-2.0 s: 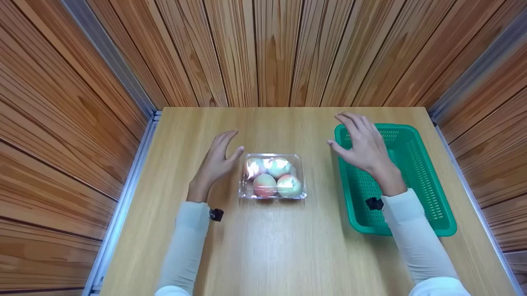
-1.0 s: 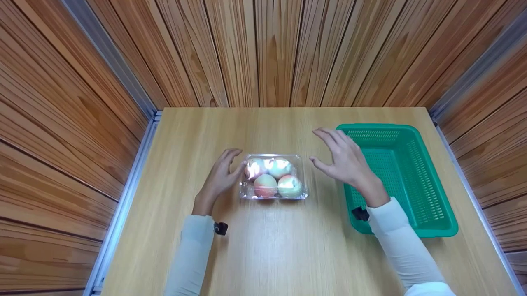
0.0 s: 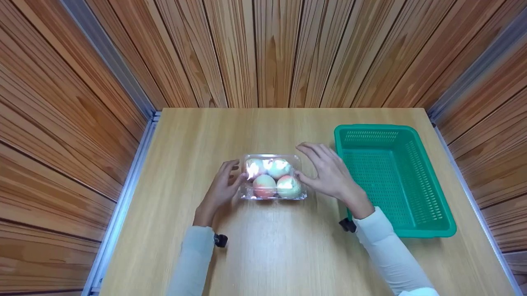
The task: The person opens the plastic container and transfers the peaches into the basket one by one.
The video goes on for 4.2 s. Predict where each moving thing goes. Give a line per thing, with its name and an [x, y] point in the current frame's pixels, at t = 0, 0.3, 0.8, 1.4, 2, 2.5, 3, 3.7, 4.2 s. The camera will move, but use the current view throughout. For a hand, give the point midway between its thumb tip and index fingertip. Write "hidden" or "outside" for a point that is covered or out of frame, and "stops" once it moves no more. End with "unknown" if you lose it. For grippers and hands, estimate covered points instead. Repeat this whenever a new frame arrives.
left hand: [247, 167] [246, 171] [246, 175] [251, 181] [253, 185] stops
right hand: [300, 160] [296, 166] [290, 172] [284, 179] [280, 186] stops

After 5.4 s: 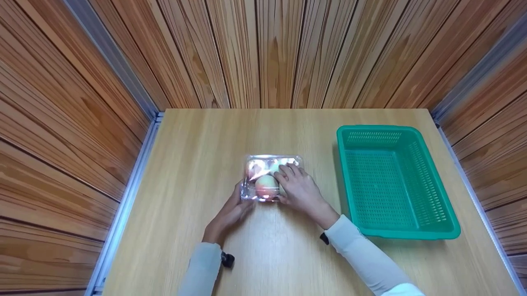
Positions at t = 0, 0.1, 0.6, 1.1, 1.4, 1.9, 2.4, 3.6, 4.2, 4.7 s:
right hand: [280, 186] [280, 185] [282, 183] [281, 184] [282, 184] [281, 185] [281, 184] [279, 185] [279, 185] [283, 175]

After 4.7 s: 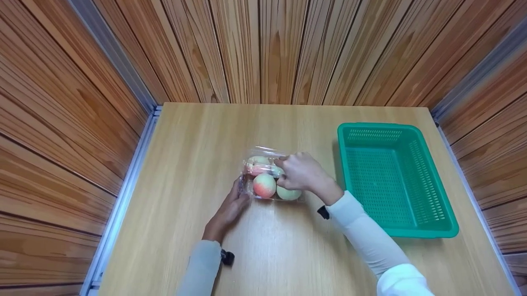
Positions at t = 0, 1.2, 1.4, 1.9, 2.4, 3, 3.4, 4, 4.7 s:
right hand: [283, 172] [284, 157] [283, 154] [286, 148] [292, 142] [298, 134] [304, 128] [309, 124] [302, 133]

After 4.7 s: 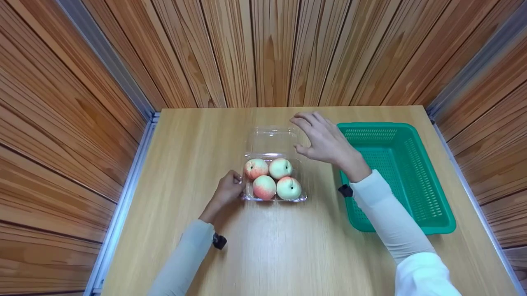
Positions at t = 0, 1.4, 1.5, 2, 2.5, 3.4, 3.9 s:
right hand: [297, 134] [285, 151] [284, 153] [285, 164] [286, 172] [285, 180] [284, 185]

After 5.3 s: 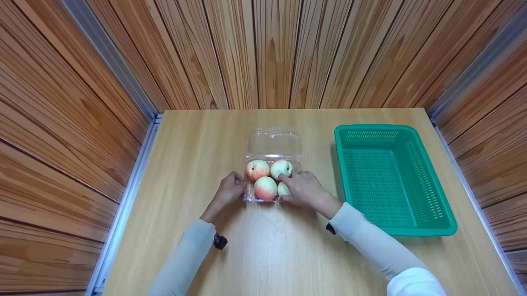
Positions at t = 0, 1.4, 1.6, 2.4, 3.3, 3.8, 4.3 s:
pale green and red peach: [287, 190] [288, 189] [288, 189] [288, 187] [288, 180] [290, 171] [293, 165]
right hand: [283, 189] [284, 189] [285, 189] [285, 188] [284, 182] [287, 173] [290, 167]

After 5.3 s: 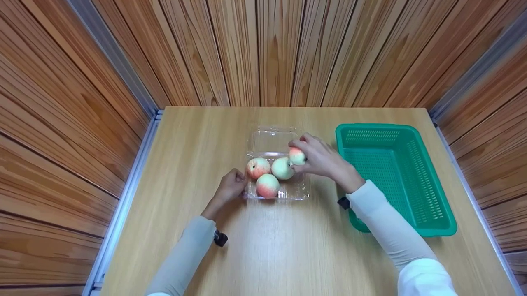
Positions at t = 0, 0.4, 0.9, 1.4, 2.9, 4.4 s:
pale green and red peach: [298, 156] [301, 152] [307, 146] [315, 141] [334, 132] [348, 129]
right hand: [293, 159] [296, 155] [302, 149] [310, 144] [330, 134] [345, 130]

